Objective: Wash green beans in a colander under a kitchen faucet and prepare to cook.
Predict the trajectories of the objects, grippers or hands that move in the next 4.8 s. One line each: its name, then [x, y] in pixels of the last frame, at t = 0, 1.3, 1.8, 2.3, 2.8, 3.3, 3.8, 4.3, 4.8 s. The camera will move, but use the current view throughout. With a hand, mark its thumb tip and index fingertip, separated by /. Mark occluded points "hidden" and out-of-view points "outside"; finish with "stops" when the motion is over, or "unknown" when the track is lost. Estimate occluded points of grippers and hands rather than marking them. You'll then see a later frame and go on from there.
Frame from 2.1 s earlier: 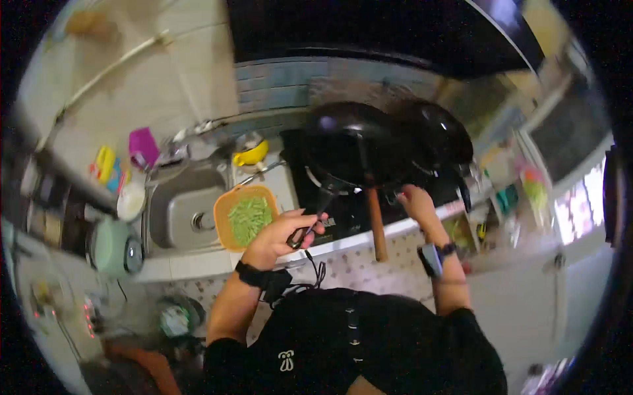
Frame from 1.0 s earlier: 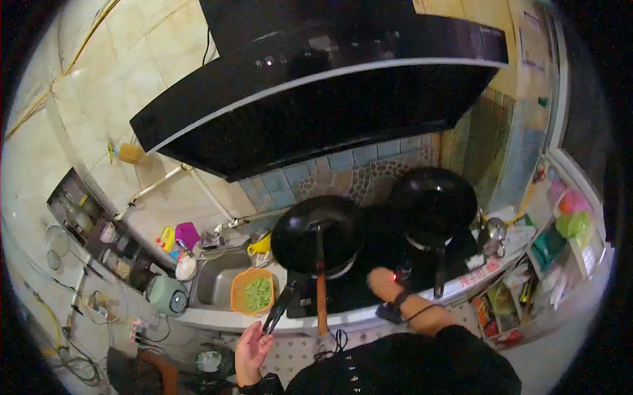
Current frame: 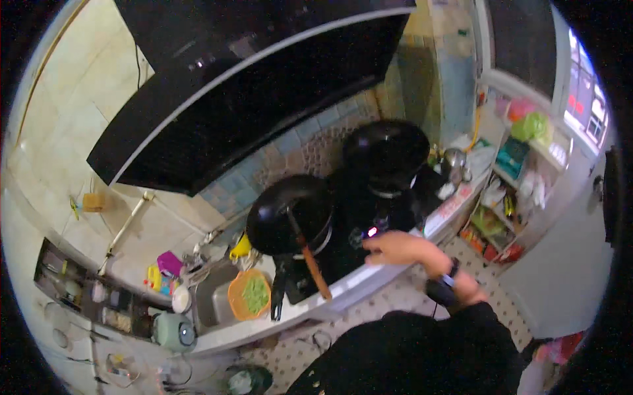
black wok with long black handle: [291, 216] [291, 216] [291, 216] [291, 216] [284, 219] [273, 222] [266, 227] [160, 279] [136, 259]
metal spatula with wooden handle: [304, 247] [304, 247] [308, 245] [334, 229] [345, 234] [343, 222] [330, 221] [237, 256] [260, 263]
left hand: outside outside outside [256, 332]/[261, 326] [289, 300]/[288, 288] [276, 309]/[288, 303] [272, 295]/[283, 288] [214, 346]/[211, 342] [188, 328]/[184, 327]
right hand: [374, 261]/[374, 245] [240, 76]/[220, 51] [338, 277]/[311, 288] [362, 238]/[347, 233] [376, 250]/[366, 237] [382, 224]/[373, 216] [372, 228]/[357, 216] [281, 277]/[270, 258] [301, 300]/[293, 282]

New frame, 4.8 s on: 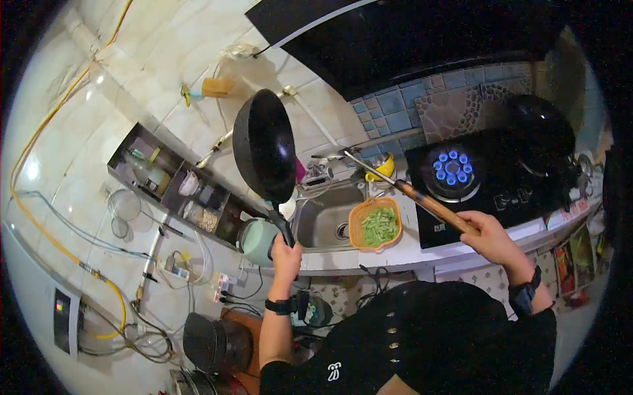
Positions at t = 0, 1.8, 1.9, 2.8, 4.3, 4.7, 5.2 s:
black wok with long black handle: [265, 150] [463, 154] [461, 155] [453, 152] stops
metal spatula with wooden handle: [410, 192] [515, 163] [511, 167] hidden [526, 163] [514, 164] [508, 168]
left hand: [297, 244]/[291, 242] [455, 224]/[461, 221] [456, 223]/[462, 221] [355, 361]/[356, 350] outside outside outside
right hand: [462, 240]/[457, 218] [538, 188]/[532, 176] [540, 187]/[534, 176] [558, 140]/[550, 132] [562, 169]/[552, 153] [541, 182]/[533, 166] [543, 185]/[536, 171]

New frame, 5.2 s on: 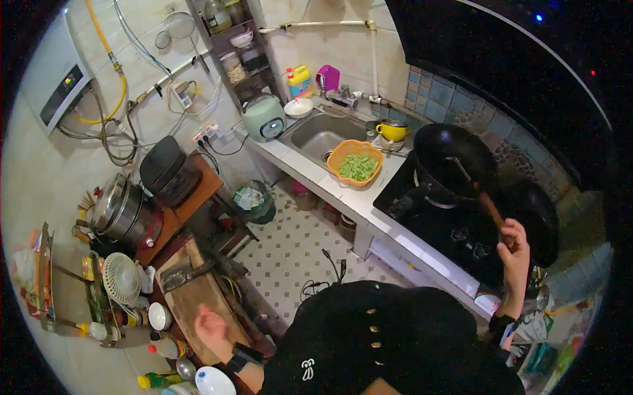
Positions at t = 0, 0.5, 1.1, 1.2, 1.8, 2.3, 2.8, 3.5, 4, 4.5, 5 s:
metal spatula with wooden handle: [481, 195] [478, 173] [486, 189] [482, 190] [479, 194] hidden hidden hidden [492, 196] [505, 220] [506, 219]
left hand: [198, 317]/[198, 309] [159, 346]/[152, 334] [158, 339]/[152, 327] [158, 339]/[151, 327] [155, 338]/[147, 327] [158, 334]/[150, 325] [160, 336]/[154, 328] [161, 335]/[155, 325] [148, 329]/[147, 327] [156, 253]/[159, 265] [231, 186]/[236, 173]
right hand: [499, 245]/[503, 229] [490, 191]/[492, 179] [491, 206]/[496, 197] [488, 211]/[493, 202] [488, 212]/[490, 201] [493, 201]/[494, 196] [503, 198]/[502, 199] [490, 209]/[493, 200] [507, 206]/[503, 207] [505, 242]/[508, 240] [502, 248]/[507, 242]

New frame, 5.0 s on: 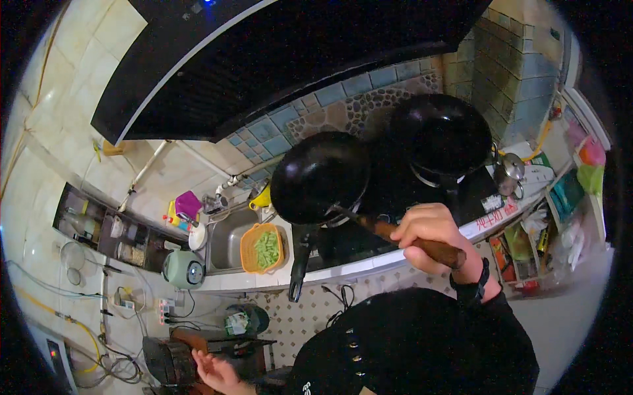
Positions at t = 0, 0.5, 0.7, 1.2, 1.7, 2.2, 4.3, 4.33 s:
black wok with long black handle: [320, 179] [323, 179] [325, 178] [271, 206] [154, 225] [260, 199] [310, 182] [310, 182]
metal spatula with wooden handle: [377, 227] [370, 216] [344, 227] [329, 233] [265, 237] [305, 275] [329, 218] [324, 212]
left hand: [198, 359]/[193, 347] [290, 256]/[308, 258] [307, 253]/[329, 255] [258, 289]/[267, 284] [210, 300]/[205, 299] [229, 279]/[243, 276] [259, 302]/[270, 275] [263, 301]/[274, 274]
right hand: [394, 260]/[399, 244] [383, 248]/[388, 235] [366, 257]/[371, 245] [375, 255]/[374, 246] [342, 271]/[339, 257] [347, 300]/[345, 292] [354, 247]/[357, 232] [349, 246]/[351, 229]

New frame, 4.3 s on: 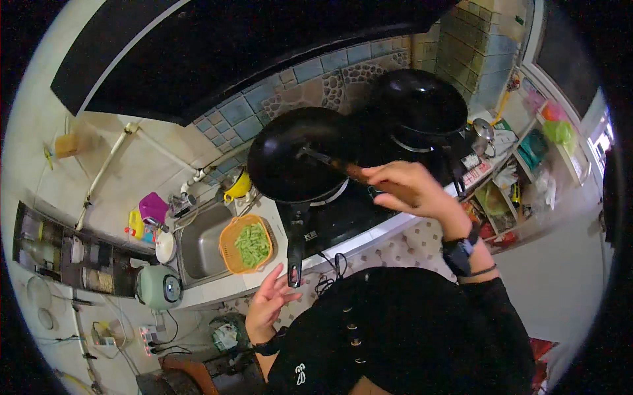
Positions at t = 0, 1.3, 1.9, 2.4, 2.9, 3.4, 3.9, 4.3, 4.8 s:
metal spatula with wooden handle: [349, 170] [321, 162] [333, 177] [332, 166] [341, 171] [373, 173] [369, 167] [346, 191] [330, 190]
left hand: [279, 299]/[279, 265] [283, 301]/[290, 271] [281, 301]/[291, 271] [279, 301]/[290, 271] [278, 302]/[289, 272] [244, 309]/[251, 285] [231, 327]/[235, 305] [221, 344]/[221, 325] [198, 379]/[188, 364]
right hand: [384, 200]/[382, 183] [345, 198]/[342, 189] [365, 215]/[363, 203] [368, 198]/[368, 185] [376, 198]/[377, 186] [414, 188]/[415, 182] [404, 169]/[406, 167] [404, 197]/[400, 187] [374, 210]/[369, 195]

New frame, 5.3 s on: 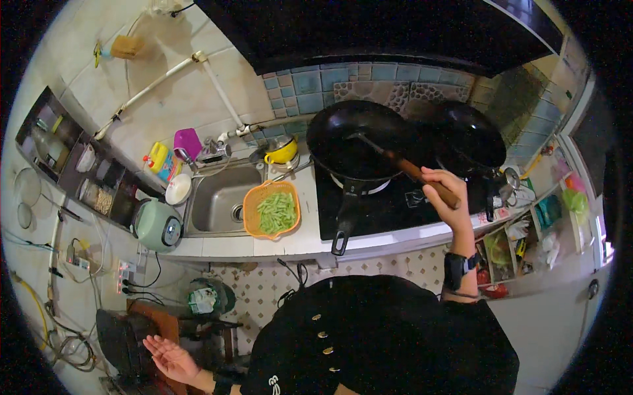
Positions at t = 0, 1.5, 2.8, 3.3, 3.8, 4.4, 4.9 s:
metal spatula with wooden handle: [400, 162] [441, 159] [444, 160] [432, 161] [420, 157] [427, 167] [433, 160]
right hand: [432, 188]/[431, 179] [470, 161]/[471, 171] [465, 167]/[468, 167] [452, 173]/[456, 169] [457, 171]/[457, 170] [464, 168]/[463, 168] [462, 161]/[462, 163]

